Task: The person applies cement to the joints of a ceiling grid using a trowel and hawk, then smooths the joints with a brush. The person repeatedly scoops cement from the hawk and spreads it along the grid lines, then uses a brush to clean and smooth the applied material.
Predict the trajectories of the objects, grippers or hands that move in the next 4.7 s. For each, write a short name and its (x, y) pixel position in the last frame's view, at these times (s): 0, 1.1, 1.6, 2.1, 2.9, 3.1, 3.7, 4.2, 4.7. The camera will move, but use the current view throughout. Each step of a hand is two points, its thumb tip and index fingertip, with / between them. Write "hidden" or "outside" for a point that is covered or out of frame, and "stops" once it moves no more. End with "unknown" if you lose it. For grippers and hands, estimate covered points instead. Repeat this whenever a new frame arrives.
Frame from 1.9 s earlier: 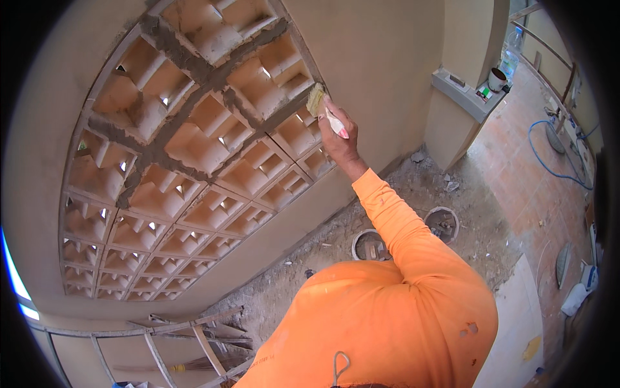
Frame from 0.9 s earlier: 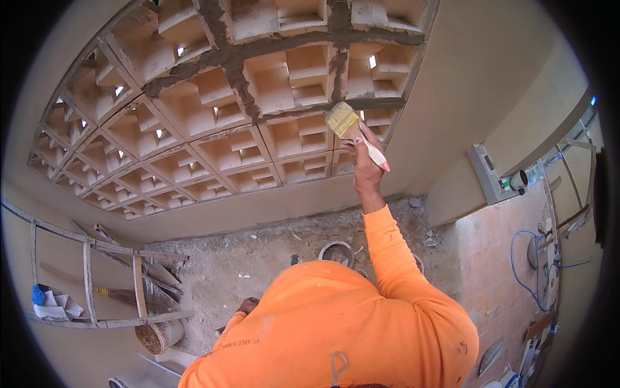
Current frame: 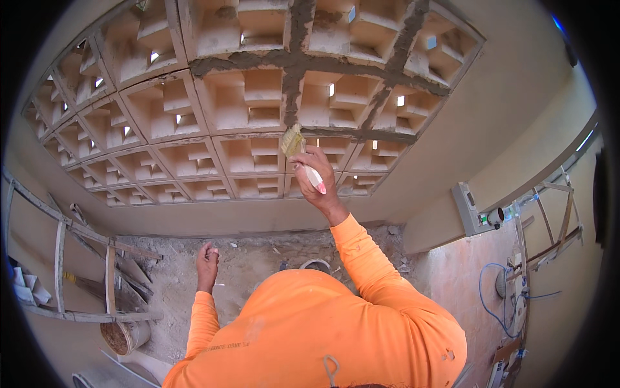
paintbrush with white and pink handle: (301, 157) (375, 295) (381, 299) (383, 205) (320, 156) (337, 153) (352, 155) (350, 146) (336, 135)
left hand: (215, 251)/(210, 243) (207, 126)/(178, 118) (179, 126)/(155, 117) (202, 142)/(192, 129) (201, 140)/(195, 127) (198, 140)/(192, 127) (197, 139)/(193, 125) (199, 139)/(194, 126) (202, 138)/(197, 126)
right hand: (305, 165)/(302, 157) (374, 295)/(376, 294) (386, 302)/(383, 302) (388, 219)/(392, 209) (319, 162)/(322, 151) (336, 159)/(339, 152) (346, 161)/(351, 154) (344, 151)/(349, 144) (333, 137)/(335, 130)

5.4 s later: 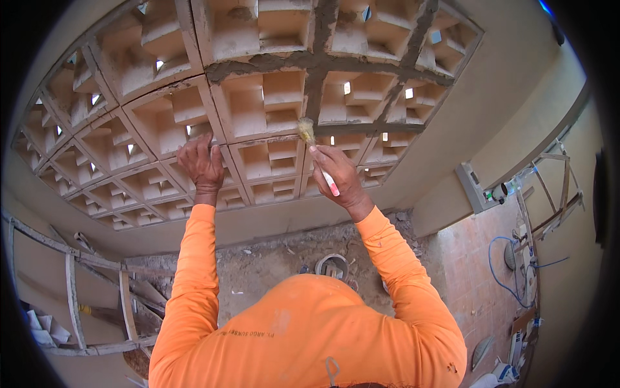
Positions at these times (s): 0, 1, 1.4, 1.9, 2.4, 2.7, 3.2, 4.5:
paintbrush with white and pink handle: (316, 155) (344, 84) (322, 124) (338, 86) (382, 86) (354, 86) (232, 104) (240, 99)
left hand: (217, 147)/(210, 134) (212, 147)/(206, 134) (211, 147)/(206, 134) (212, 147)/(208, 135) (208, 144)/(204, 133) (204, 140)/(201, 137) (208, 143)/(204, 137) (207, 144)/(203, 139)
right hand: (320, 165)/(315, 150) (339, 98)/(339, 81) (317, 131)/(322, 115) (332, 93)/(335, 81) (374, 90)/(380, 82) (344, 92)/(348, 83) (235, 114)/(230, 102) (243, 102)/(240, 93)

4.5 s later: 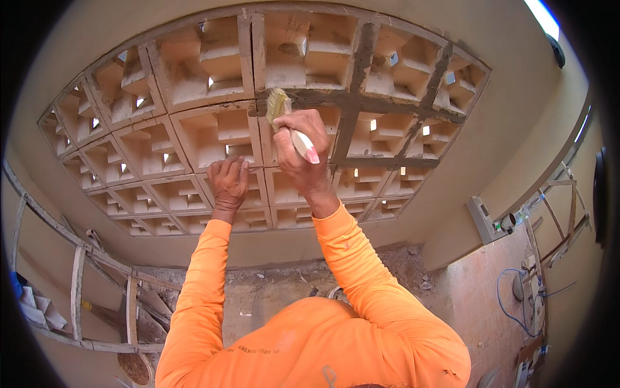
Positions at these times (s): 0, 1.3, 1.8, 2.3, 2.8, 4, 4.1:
paintbrush with white and pink handle: (291, 126) (311, 124) (391, 127) (434, 133) (431, 135) (272, 120) (270, 125)
right hand: (293, 130)/(292, 121) (297, 130)/(298, 123) (382, 126)/(383, 120) (424, 129)/(426, 123) (421, 128)/(423, 123) (268, 127)/(271, 113) (273, 127)/(275, 114)

